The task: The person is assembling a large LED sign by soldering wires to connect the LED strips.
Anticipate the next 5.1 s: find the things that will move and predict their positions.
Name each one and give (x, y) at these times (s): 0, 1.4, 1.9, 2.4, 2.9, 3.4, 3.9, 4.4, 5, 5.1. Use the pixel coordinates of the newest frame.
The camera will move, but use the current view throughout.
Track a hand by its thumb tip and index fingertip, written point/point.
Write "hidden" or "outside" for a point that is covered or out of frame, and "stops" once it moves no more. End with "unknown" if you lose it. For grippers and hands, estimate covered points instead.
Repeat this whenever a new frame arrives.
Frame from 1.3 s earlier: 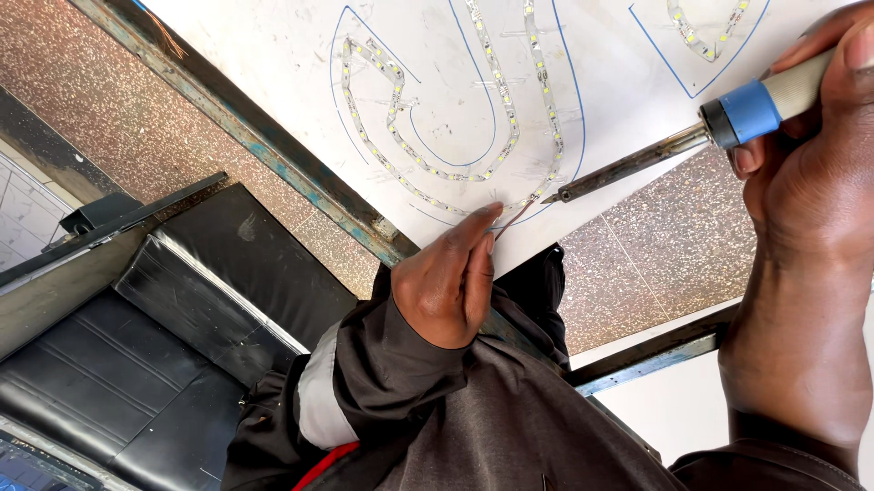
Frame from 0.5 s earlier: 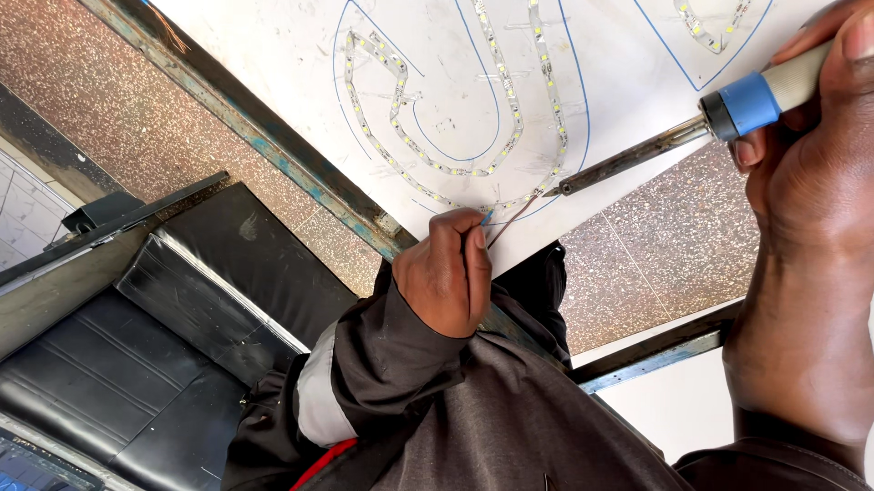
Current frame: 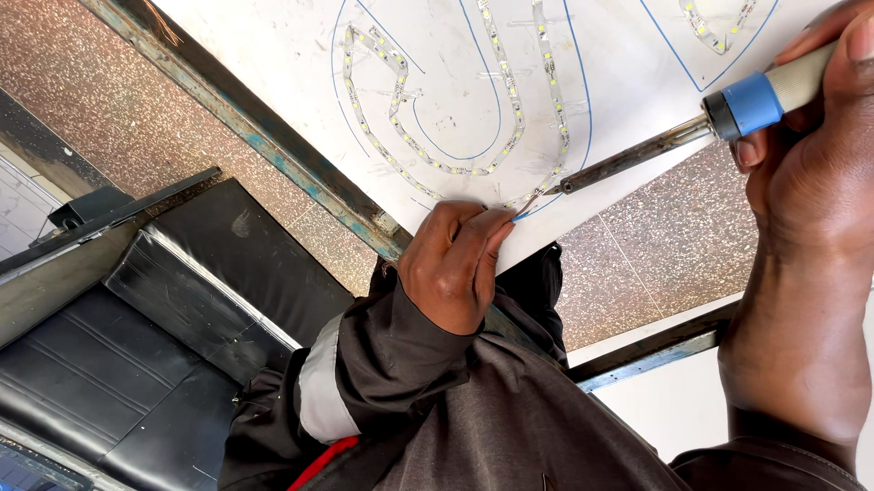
blue and grey soldering iron: (750, 105) (733, 107) stops
short blue lead wire: (515, 218) (523, 203) stops
left hand: (502, 224)/(506, 209) (517, 202)/(511, 209) (518, 203)/(510, 208) (521, 203)/(512, 206) (517, 202)/(512, 205) stops
right hand: (865, 33)/(792, 79) (845, 31)/(774, 86) (839, 34)/(766, 78) (837, 35)/(766, 77) stops

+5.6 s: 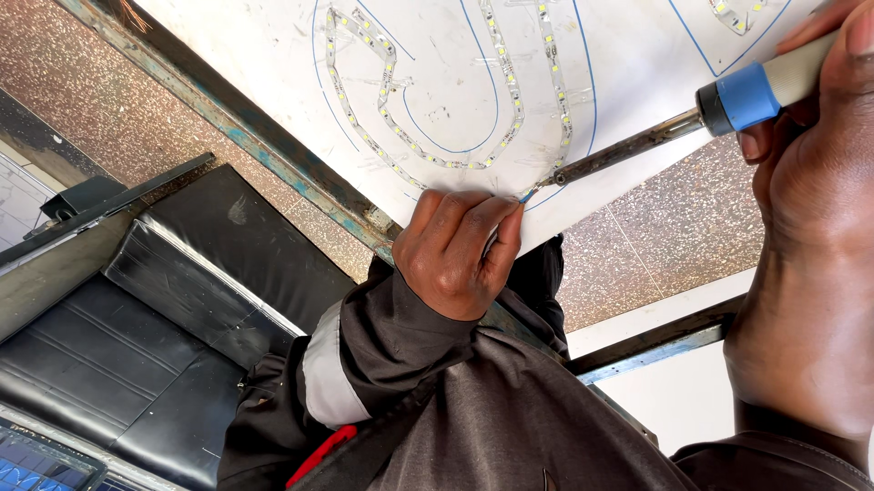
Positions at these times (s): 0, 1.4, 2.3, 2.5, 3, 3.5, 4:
short blue lead wire: (522, 200) (520, 203) (500, 222) stops
right hand: (873, 18)/(789, 61) (863, 24)/(803, 60) (869, 23)/(793, 63) (868, 26)/(793, 64) stops

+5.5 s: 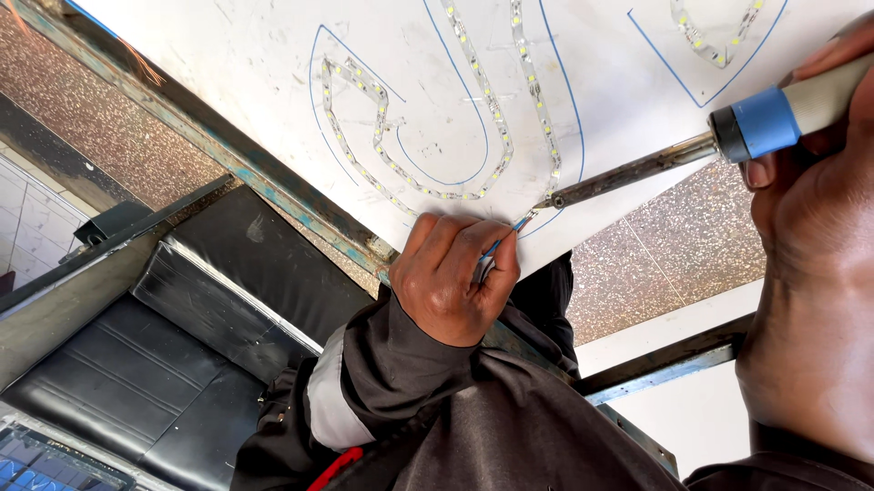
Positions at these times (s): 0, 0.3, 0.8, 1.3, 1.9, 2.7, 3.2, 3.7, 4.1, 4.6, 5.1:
blue and grey soldering iron: (763, 123) (763, 125) (762, 127) (769, 127) (778, 129) (791, 134) (802, 136) (806, 127) (560, 135) (118, 44) outside
short blue lead wire: (493, 248) (493, 246) (496, 239) (499, 248) (499, 265) (500, 271) (479, 301) (441, 295) (412, 307) hidden hidden
left hand: (507, 229)/(505, 231) (506, 228)/(504, 230) (507, 229)/(507, 228) (516, 237)/(511, 229) (519, 241)/(514, 232) (520, 239)/(512, 232) (452, 270)/(449, 259) (386, 287)/(383, 280) (250, 262)/(251, 255) (7, 251)/(15, 259) outside
right hand: outside/(806, 86) outside/(810, 84) outside/(811, 91) outside/(828, 91) outside/(822, 92) outside/(836, 101) outside/(851, 94) outside/(861, 90) (689, 43)/(583, 132) outside/(123, 46) outside

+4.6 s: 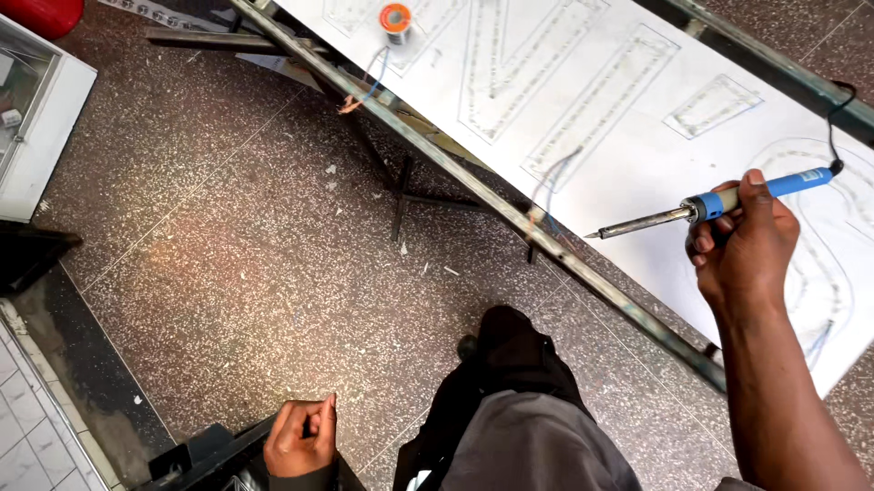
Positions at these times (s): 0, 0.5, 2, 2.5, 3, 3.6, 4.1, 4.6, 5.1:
blue and grey soldering iron: (709, 206) (546, 114) hidden hidden outside outside outside outside outside
left hand: (329, 400)/(328, 410) (301, 275)/(304, 268) outside outside outside outside outside outside outside
right hand: (751, 173)/(726, 204) (598, 104)/(568, 127) unknown

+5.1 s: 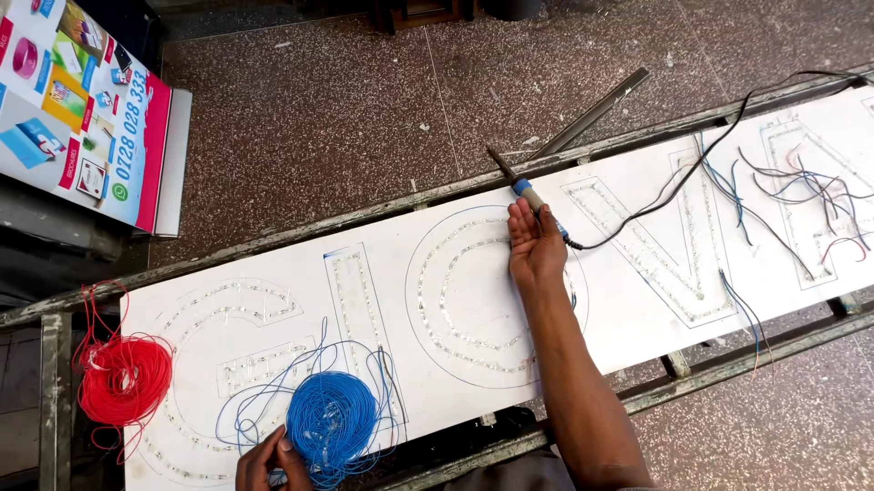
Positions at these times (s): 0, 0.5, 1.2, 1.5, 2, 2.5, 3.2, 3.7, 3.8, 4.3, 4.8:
blue and grey soldering iron: (523, 188) (499, 212) stops
coil of blue wire: (332, 417) (332, 417) (332, 417) (332, 417) (332, 417) (332, 417) (312, 419) (301, 412) (319, 400) (341, 385) (347, 384)
left hand: (283, 441)/(278, 427) (279, 431)/(275, 420) outside (302, 443)/(288, 425) (330, 410)/(329, 407) (269, 462)/(269, 446) (332, 460)/(320, 457) (345, 439)/(336, 413) (378, 409)/(372, 387) (396, 394)/(393, 396) (402, 398)/(401, 394)
right hand: (545, 207)/(533, 205) (495, 261)/(485, 258) (327, 362)/(318, 359) (374, 356)/(360, 351) (392, 360)/(376, 346) (395, 408)/(387, 402) (357, 436)/(360, 432) (374, 411)/(378, 412) (367, 416)/(371, 417) (510, 321)/(517, 338) (406, 399)/(397, 387)

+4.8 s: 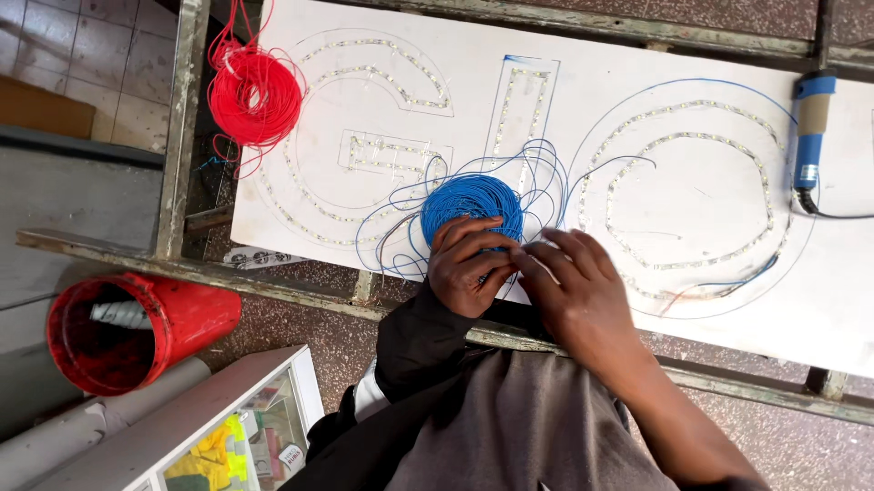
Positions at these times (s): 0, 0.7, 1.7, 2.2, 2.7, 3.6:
blue and grey soldering iron: (815, 90) (815, 90) (785, 213) (768, 280) (691, 322) (633, 323)
left hand: (522, 261)/(524, 258) (559, 297)/(565, 292) (459, 283)/(480, 271) (464, 278)/(486, 266) (469, 263)/(487, 257) (486, 277)/(507, 246)
right hand: (532, 266)/(532, 249) (589, 280)/(590, 258) unknown

